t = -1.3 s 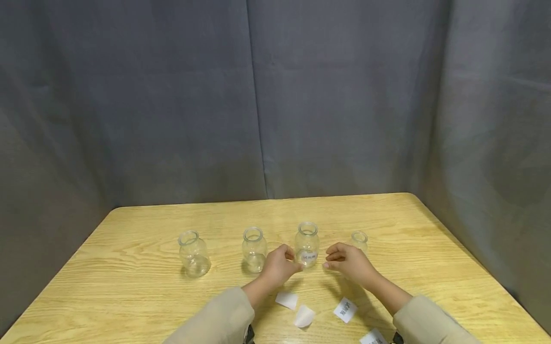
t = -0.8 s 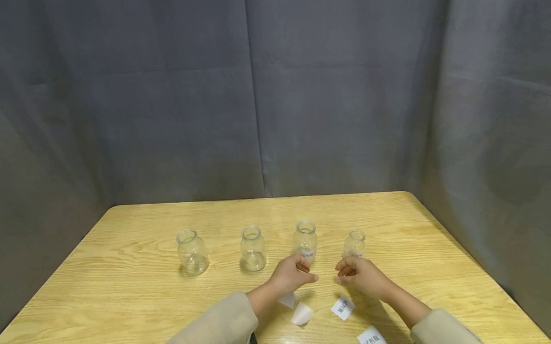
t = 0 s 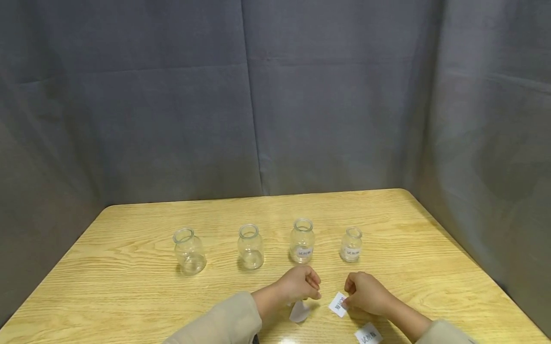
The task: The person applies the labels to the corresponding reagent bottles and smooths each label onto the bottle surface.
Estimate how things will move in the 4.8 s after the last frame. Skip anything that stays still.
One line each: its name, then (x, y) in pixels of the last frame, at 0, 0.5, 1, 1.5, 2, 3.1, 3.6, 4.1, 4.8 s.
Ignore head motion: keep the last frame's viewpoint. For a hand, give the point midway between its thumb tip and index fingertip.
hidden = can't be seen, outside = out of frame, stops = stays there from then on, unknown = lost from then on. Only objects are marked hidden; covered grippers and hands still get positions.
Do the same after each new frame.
white printed label: (339, 305) (337, 305) (335, 291) (331, 272) (332, 265) (329, 278) (327, 278) (323, 272) (317, 271)
left hand: (319, 285) (324, 286) (329, 276) (324, 261) (322, 259) (318, 268) (315, 269) stops
right hand: (341, 294) (340, 295) (336, 277) (330, 265) (329, 255) (324, 266) (321, 266) (325, 260) (317, 268)

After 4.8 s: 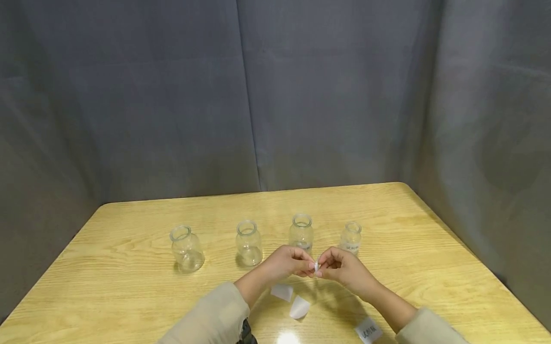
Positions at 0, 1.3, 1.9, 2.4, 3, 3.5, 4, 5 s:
white printed label: (317, 267) (321, 277) (306, 280) (298, 275) (276, 273) (262, 272) (255, 264) (253, 255)
blank white label backing paper: hidden (309, 275) (290, 279) (262, 291) (249, 300) (244, 298) stops
left hand: (314, 260) (304, 263) (288, 269) (263, 281) (250, 287) (247, 274) (250, 261) (246, 252)
right hand: (316, 264) (318, 268) (307, 273) (297, 266) (279, 265) (266, 265) (259, 257) (261, 249)

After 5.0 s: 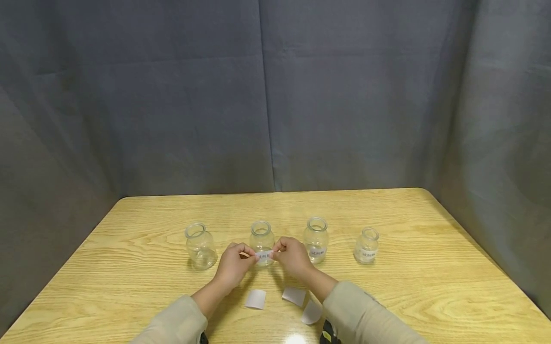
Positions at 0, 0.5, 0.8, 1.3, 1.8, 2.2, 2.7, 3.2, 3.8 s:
left hand: (259, 253) (259, 251) (258, 250) (256, 247) (258, 243) (257, 242) (257, 243) (258, 241) (257, 248)
right hand: (273, 251) (272, 249) (272, 249) (273, 239) (270, 241) (269, 241) (270, 242) (278, 240) (297, 256)

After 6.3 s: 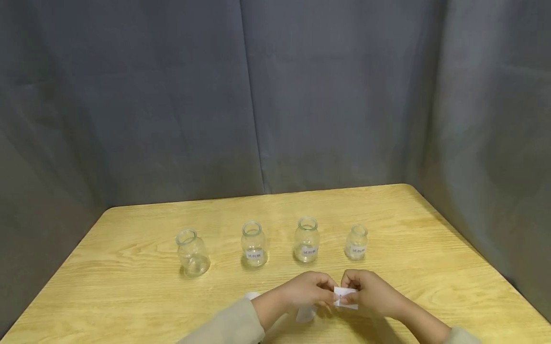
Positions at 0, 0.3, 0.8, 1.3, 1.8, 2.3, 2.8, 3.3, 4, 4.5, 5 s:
white printed label: (346, 297) (334, 281) (325, 270) (317, 265) (310, 269) (305, 271) (301, 273) (295, 269) (291, 278) (297, 273) (278, 285)
blank white label backing paper: hidden hidden hidden hidden hidden hidden hidden hidden hidden (289, 274) (268, 284)
left hand: (335, 291) (326, 275) (316, 262) (307, 255) (300, 259) (295, 264) (291, 265) (286, 264) (293, 269) (284, 264) (269, 270)
right hand: (339, 291) (331, 274) (327, 259) (313, 255) (306, 259) (302, 262) (298, 263) (305, 263) (290, 272) (292, 264) (281, 280)

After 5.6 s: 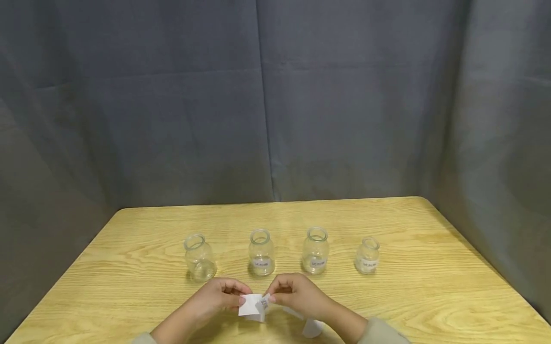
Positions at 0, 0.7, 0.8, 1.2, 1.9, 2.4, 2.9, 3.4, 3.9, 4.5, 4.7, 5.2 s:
white printed label: (263, 304) (241, 298) (237, 295) (225, 293) (214, 284) (205, 275) (202, 273) (201, 271) (200, 271) (199, 273) stops
blank white label backing paper: (249, 305) (213, 321) stops
left hand: (251, 290) (220, 299) (220, 295) (224, 286) (211, 277) (204, 270) (200, 268) (199, 266) (199, 265) (198, 259) (200, 262) (199, 264)
right hand: (270, 291) (243, 287) (240, 285) (230, 283) (224, 271) (217, 265) (214, 263) (213, 261) (213, 261) (210, 255) (209, 259) (210, 261)

